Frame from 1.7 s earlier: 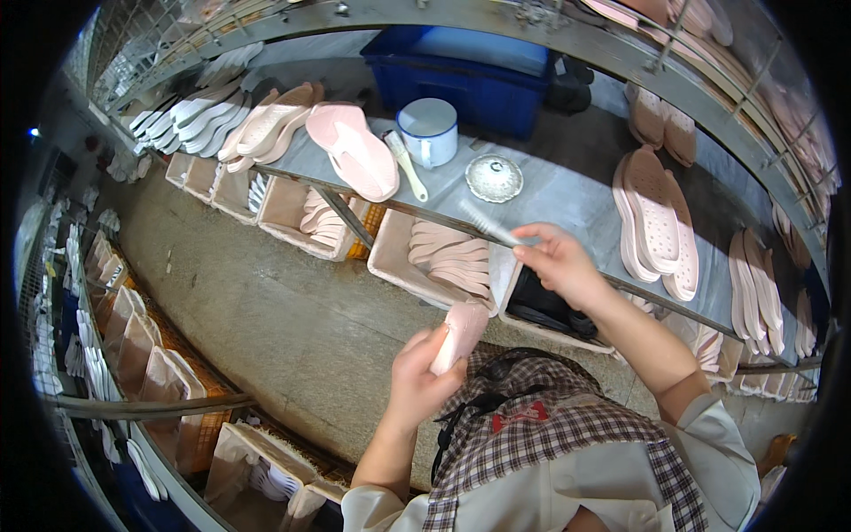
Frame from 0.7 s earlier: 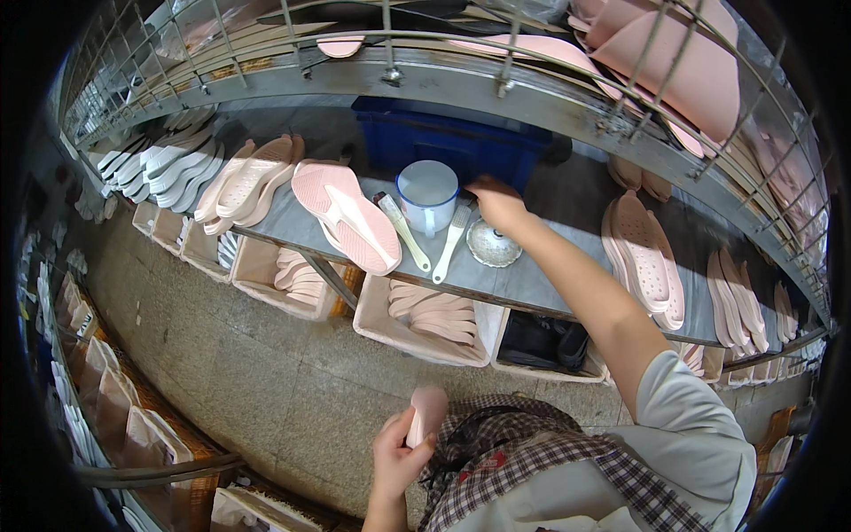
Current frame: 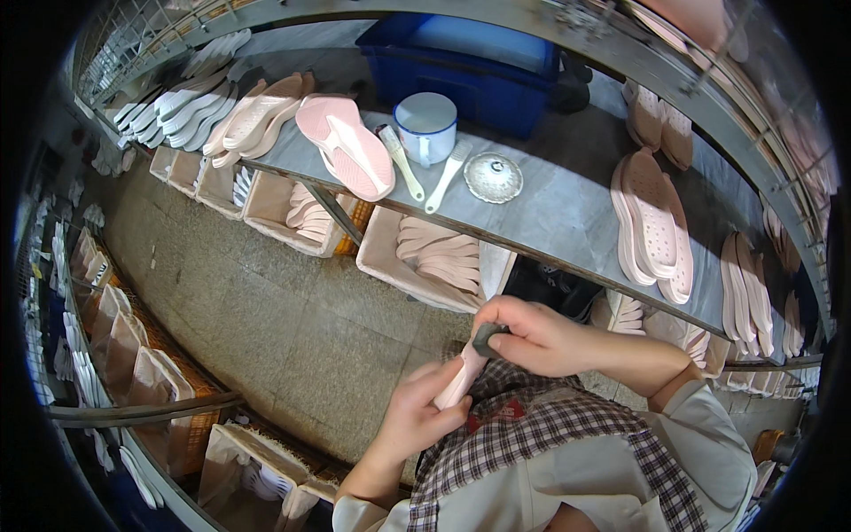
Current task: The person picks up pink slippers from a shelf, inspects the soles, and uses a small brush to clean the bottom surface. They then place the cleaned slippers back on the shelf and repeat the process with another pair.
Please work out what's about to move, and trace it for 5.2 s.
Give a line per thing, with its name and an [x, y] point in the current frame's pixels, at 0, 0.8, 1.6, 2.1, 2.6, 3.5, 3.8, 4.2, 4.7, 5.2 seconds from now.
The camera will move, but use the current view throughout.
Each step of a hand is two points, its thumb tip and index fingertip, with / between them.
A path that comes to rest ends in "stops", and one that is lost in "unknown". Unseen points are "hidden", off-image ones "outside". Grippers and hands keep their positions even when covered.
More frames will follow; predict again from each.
white scrub brush: [444, 181] [444, 181] [444, 181] [444, 181] [444, 181] [440, 191] [460, 179] [439, 114] [447, 103] [437, 303]
single pink slipper sole: [463, 372] [499, 400] [502, 407] [500, 407] [492, 406] [422, 378] [413, 366] [403, 351] [386, 334] [413, 341]
small dark sanding pad: [488, 339] [551, 370] [561, 363] [556, 393] [554, 384] hidden hidden hidden hidden [525, 162]
left hand: [466, 402]/[463, 358] [521, 423]/[524, 383] [525, 429]/[530, 393] [527, 428]/[531, 391] [520, 427]/[525, 389] [435, 402]/[421, 371] [423, 389]/[410, 359] [411, 377]/[400, 344] [397, 360]/[381, 323] [432, 345]/[419, 307]
right hand: [483, 344]/[469, 319] [532, 382]/[541, 370] [534, 370]/[545, 361] [536, 392]/[552, 384] [529, 389]/[544, 381] [449, 179]/[450, 175] [456, 189]/[462, 182] [454, 118]/[454, 116] [468, 113]/[470, 107] [479, 325]/[464, 303]

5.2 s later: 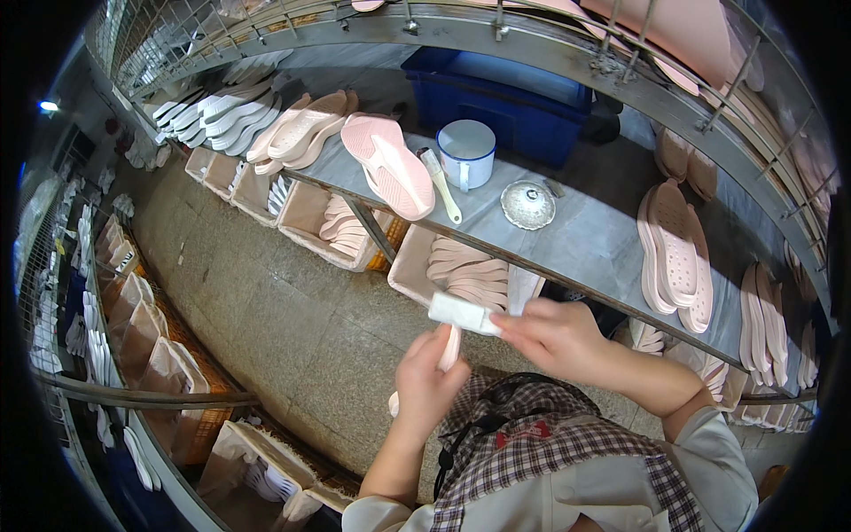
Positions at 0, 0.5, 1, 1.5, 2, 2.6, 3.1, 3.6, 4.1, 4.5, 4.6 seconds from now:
white scrub brush: [472, 317] [493, 333] [496, 326] [508, 309] [498, 352] [491, 338] [497, 329] [498, 342] [491, 343] [494, 349] [502, 324]
single pink slipper sole: [443, 354] [440, 379] [455, 373] [460, 370] [458, 375] [465, 374] [471, 366] [473, 373] [468, 380] [470, 378] [472, 370]
left hand: [461, 359]/[452, 322] [478, 373]/[474, 336] [478, 378]/[475, 341] [479, 384]/[474, 348] [477, 377]/[469, 347] [484, 377]/[476, 342] [479, 378]/[470, 345] [485, 377]/[477, 349] [487, 383]/[482, 351] [481, 390]/[471, 353] [479, 392]/[471, 355]
right hand: [508, 341]/[496, 320] [529, 352]/[516, 335] [533, 351]/[521, 333] [541, 324]/[529, 307] [531, 370]/[520, 351] [529, 362]/[517, 342] [536, 352]/[525, 329] [539, 366]/[527, 346] [533, 363]/[521, 340] [541, 360]/[528, 342] [536, 341]/[525, 322]

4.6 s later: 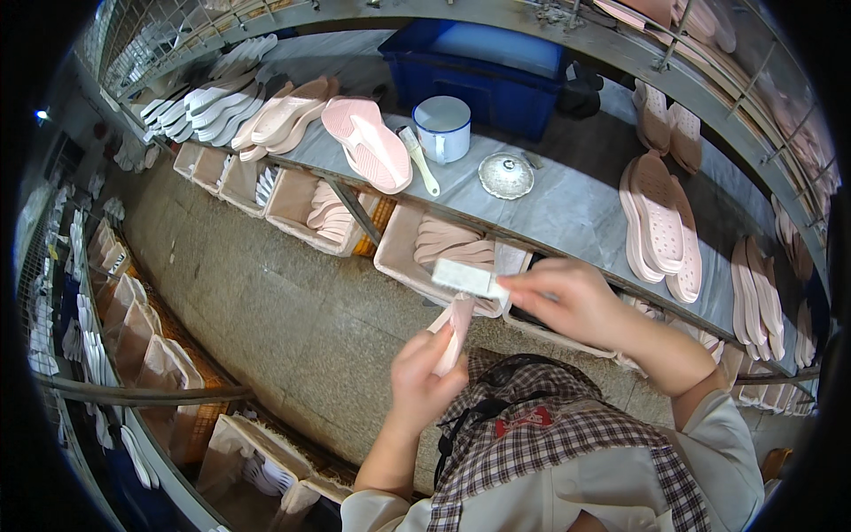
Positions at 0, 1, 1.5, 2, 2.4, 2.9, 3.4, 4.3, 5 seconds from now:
white scrub brush: [475, 281] [490, 292] [462, 310] [478, 285] [478, 272] [490, 295] [483, 330] [487, 320] [511, 181]
single pink slipper sole: [451, 335] [455, 339] [453, 347] [444, 336] [446, 338] [459, 360] [472, 371] [449, 358] [409, 338]
left hand: [460, 359]/[449, 319] [458, 365]/[451, 322] [465, 352]/[462, 325] [452, 357]/[439, 317] [446, 367]/[438, 321] [441, 391]/[450, 346] [453, 399]/[469, 357] [457, 371]/[461, 330] [425, 371]/[412, 366]
right hand: [513, 301]/[501, 282] [546, 309]/[530, 292] [519, 331]/[501, 311] [526, 307]/[510, 287] [528, 293]/[512, 274] [543, 297]/[521, 286] [539, 322]/[517, 312] [546, 325]/[523, 309] [527, 199]/[519, 194]

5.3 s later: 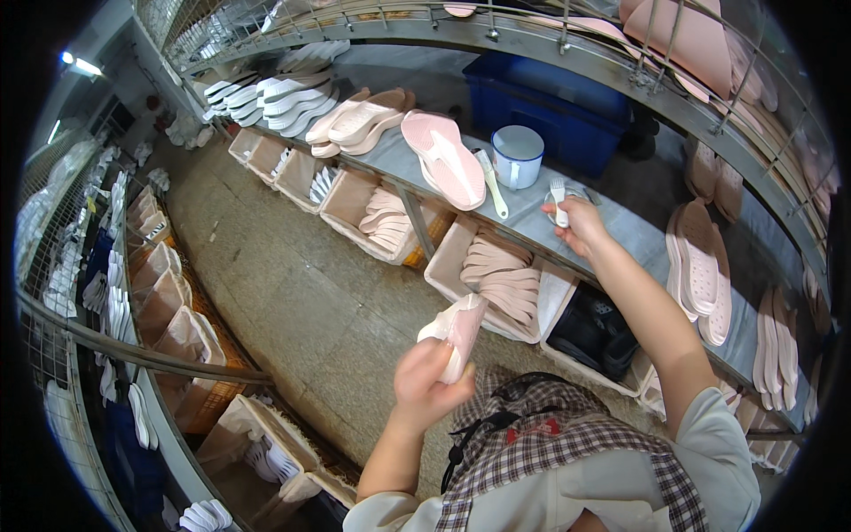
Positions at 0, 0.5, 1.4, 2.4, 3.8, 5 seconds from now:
white scrub brush: [560, 203] [536, 189] stops
single pink slipper sole: [455, 335] [462, 296] [703, 412] [715, 483] [813, 382] [801, 367]
left hand: [466, 366]/[457, 356] [493, 326]/[407, 283] [752, 452]/[764, 354] unknown
right hand: [559, 199]/[553, 197] [539, 311]/[538, 283] [685, 454]/[712, 436] [709, 486]/[726, 491] unknown

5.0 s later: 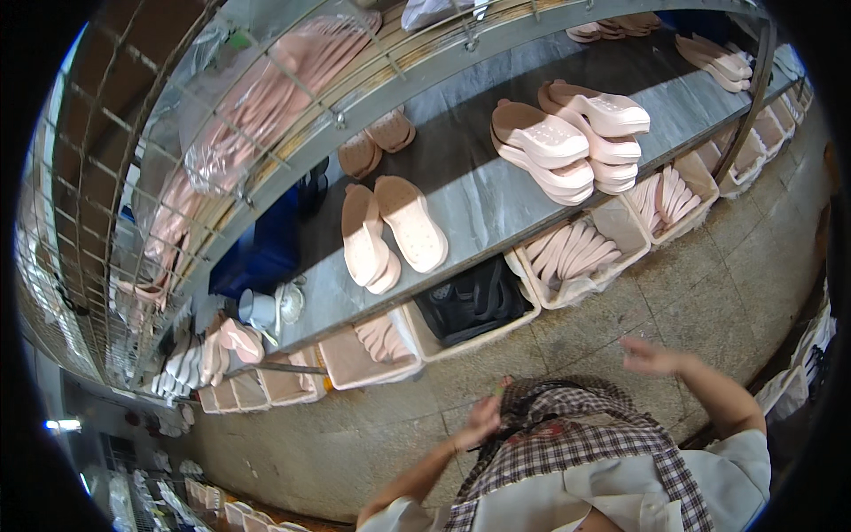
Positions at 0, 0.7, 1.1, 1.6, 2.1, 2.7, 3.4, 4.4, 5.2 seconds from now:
stacked pair of pink soles: [391, 130] [391, 130] [391, 130] [400, 143] [435, 213] [570, 390] [579, 402] [572, 408] [600, 387]
left hand: [502, 417]/[498, 394] [496, 443]/[489, 441] [375, 274]/[356, 253] [389, 144]/[392, 145] [390, 293]/[408, 267] [548, 360]/[552, 357] [560, 379]/[562, 388] [554, 389]/[557, 395] [570, 389]/[582, 346]
right hand: [626, 367]/[624, 341] [581, 392]/[580, 388] [565, 366]/[570, 363] [522, 391]/[532, 388] [498, 291]/[509, 263] [612, 390]/[575, 372] [618, 399]/[582, 383] [616, 401]/[574, 388] [602, 446]/[616, 392]

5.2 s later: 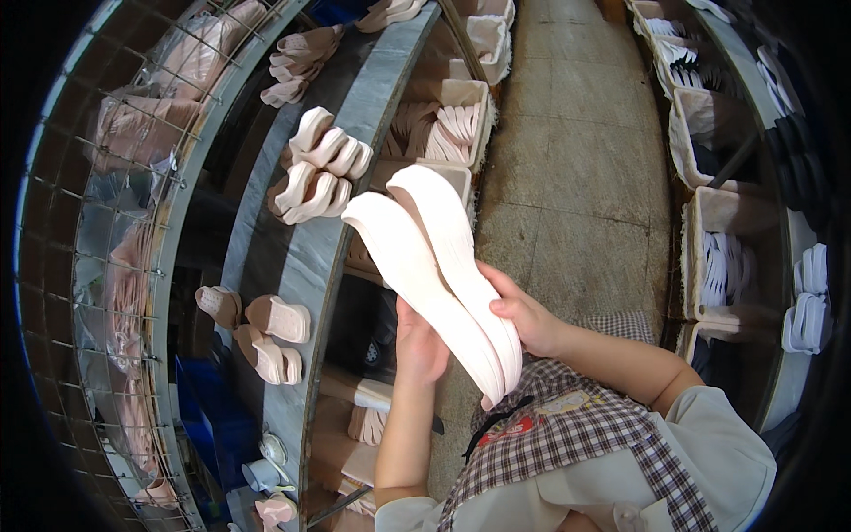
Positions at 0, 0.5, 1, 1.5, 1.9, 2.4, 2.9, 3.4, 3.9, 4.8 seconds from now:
stacked pair of pink soles: [439, 277] [440, 272] [443, 273] [445, 277] [442, 306] [426, 295] [477, 320] stops
left hand: [433, 302]/[416, 272] [435, 310]/[411, 278] [436, 312]/[417, 280] [437, 319]/[415, 286] [427, 297]/[447, 280] [441, 311]/[433, 280] [470, 326]/[424, 292] [447, 319]/[425, 295] [444, 315]/[430, 291] [440, 315]/[440, 291]
right hand: [491, 307]/[463, 267] [487, 317]/[467, 277] [495, 317]/[471, 275] [497, 324]/[473, 281] [493, 299]/[464, 279] [495, 349]/[471, 287] [492, 352]/[506, 243] [491, 351]/[503, 240] stops

